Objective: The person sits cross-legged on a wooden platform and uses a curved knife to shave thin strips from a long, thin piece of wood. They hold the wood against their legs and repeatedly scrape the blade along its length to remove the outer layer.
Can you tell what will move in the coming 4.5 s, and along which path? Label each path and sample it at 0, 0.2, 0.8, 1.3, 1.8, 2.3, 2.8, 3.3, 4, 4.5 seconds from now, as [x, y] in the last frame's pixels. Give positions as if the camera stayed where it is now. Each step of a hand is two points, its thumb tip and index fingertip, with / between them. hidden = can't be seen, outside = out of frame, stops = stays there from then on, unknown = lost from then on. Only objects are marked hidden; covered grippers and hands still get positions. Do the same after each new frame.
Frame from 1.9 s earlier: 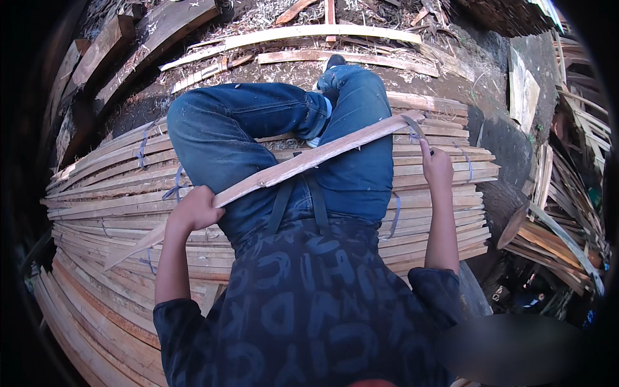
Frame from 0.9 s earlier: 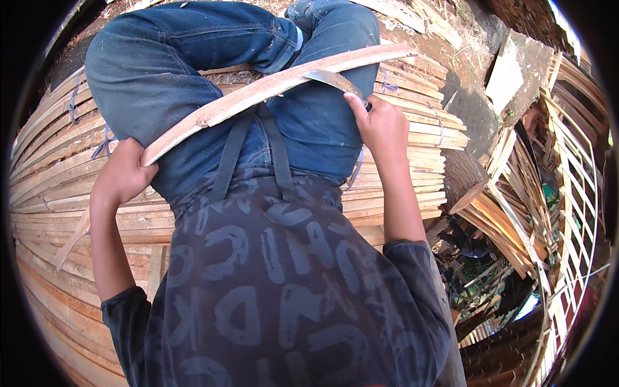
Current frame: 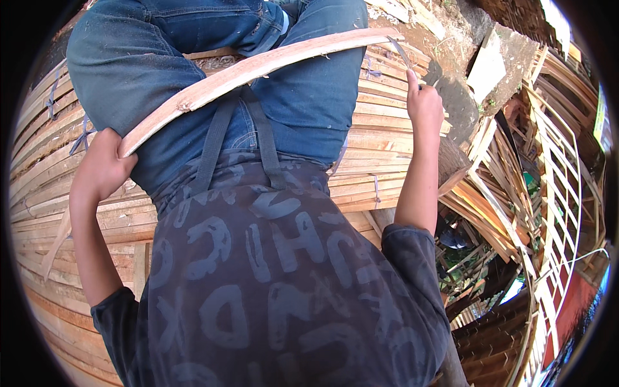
curved knife: [405, 58] [422, 71] [447, 89] [320, 65] [411, 65] [359, 39] [311, 75] [309, 71] [335, 66] [339, 58]
right hand: [409, 71]/[416, 97] [421, 87]/[421, 107] [446, 101]/[442, 117] [320, 79]/[351, 91] [408, 82]/[413, 106] [360, 54]/[383, 76] [318, 91]/[346, 107] [314, 89]/[340, 105] [339, 84]/[357, 106] [338, 80]/[356, 104]

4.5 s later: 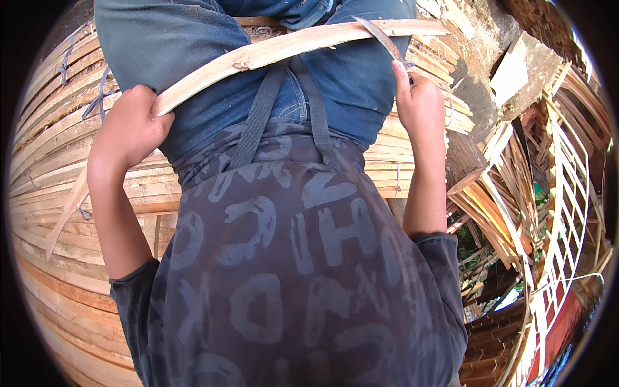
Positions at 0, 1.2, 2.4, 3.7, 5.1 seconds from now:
long thin wooden slat: [240, 60] [238, 60] [248, 62] [241, 56] [260, 59]
curved knife: [389, 45] [367, 47] [385, 51] [368, 35] [409, 48]
left hand: [161, 116]/[144, 119] [163, 117]/[148, 117] [167, 112]/[150, 113] [164, 112]/[149, 112] [181, 107]/[163, 110]
right hand: [387, 66]/[399, 93] [373, 65]/[392, 89] [386, 64]/[402, 87] [374, 54]/[396, 76] [415, 61]/[423, 83]

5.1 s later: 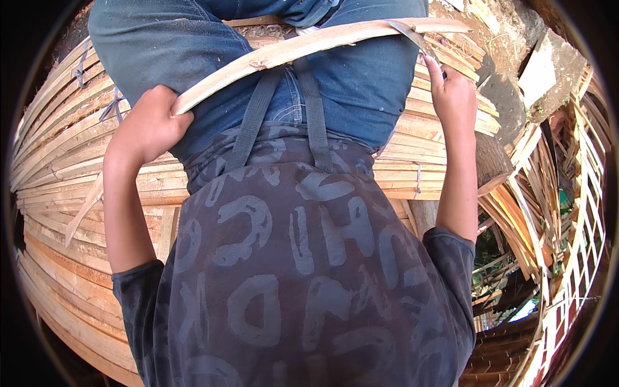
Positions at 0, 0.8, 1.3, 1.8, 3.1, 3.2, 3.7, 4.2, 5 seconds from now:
long thin wooden slat: [257, 61] [246, 59] [240, 59] [230, 54] [282, 66] [280, 67] [278, 72] [263, 71] [261, 74]
curved knife: [418, 41] [461, 44] [392, 41] [335, 25] [367, 39] [377, 38] [382, 14] [349, 23] [386, 15]
left hand: [182, 114]/[167, 117] [171, 116]/[158, 119] [170, 114]/[155, 121] [178, 110]/[158, 131] [227, 116]/[198, 140] [231, 111]/[204, 138] [233, 118]/[203, 146] [217, 121]/[191, 145] [212, 127]/[190, 145]
right hand: [424, 55]/[436, 78] [463, 57]/[466, 84] [398, 57]/[417, 79] [348, 48]/[366, 74] [379, 54]/[405, 73] [386, 56]/[410, 74] [389, 31]/[412, 56] [366, 36]/[392, 62] [390, 32]/[412, 60]

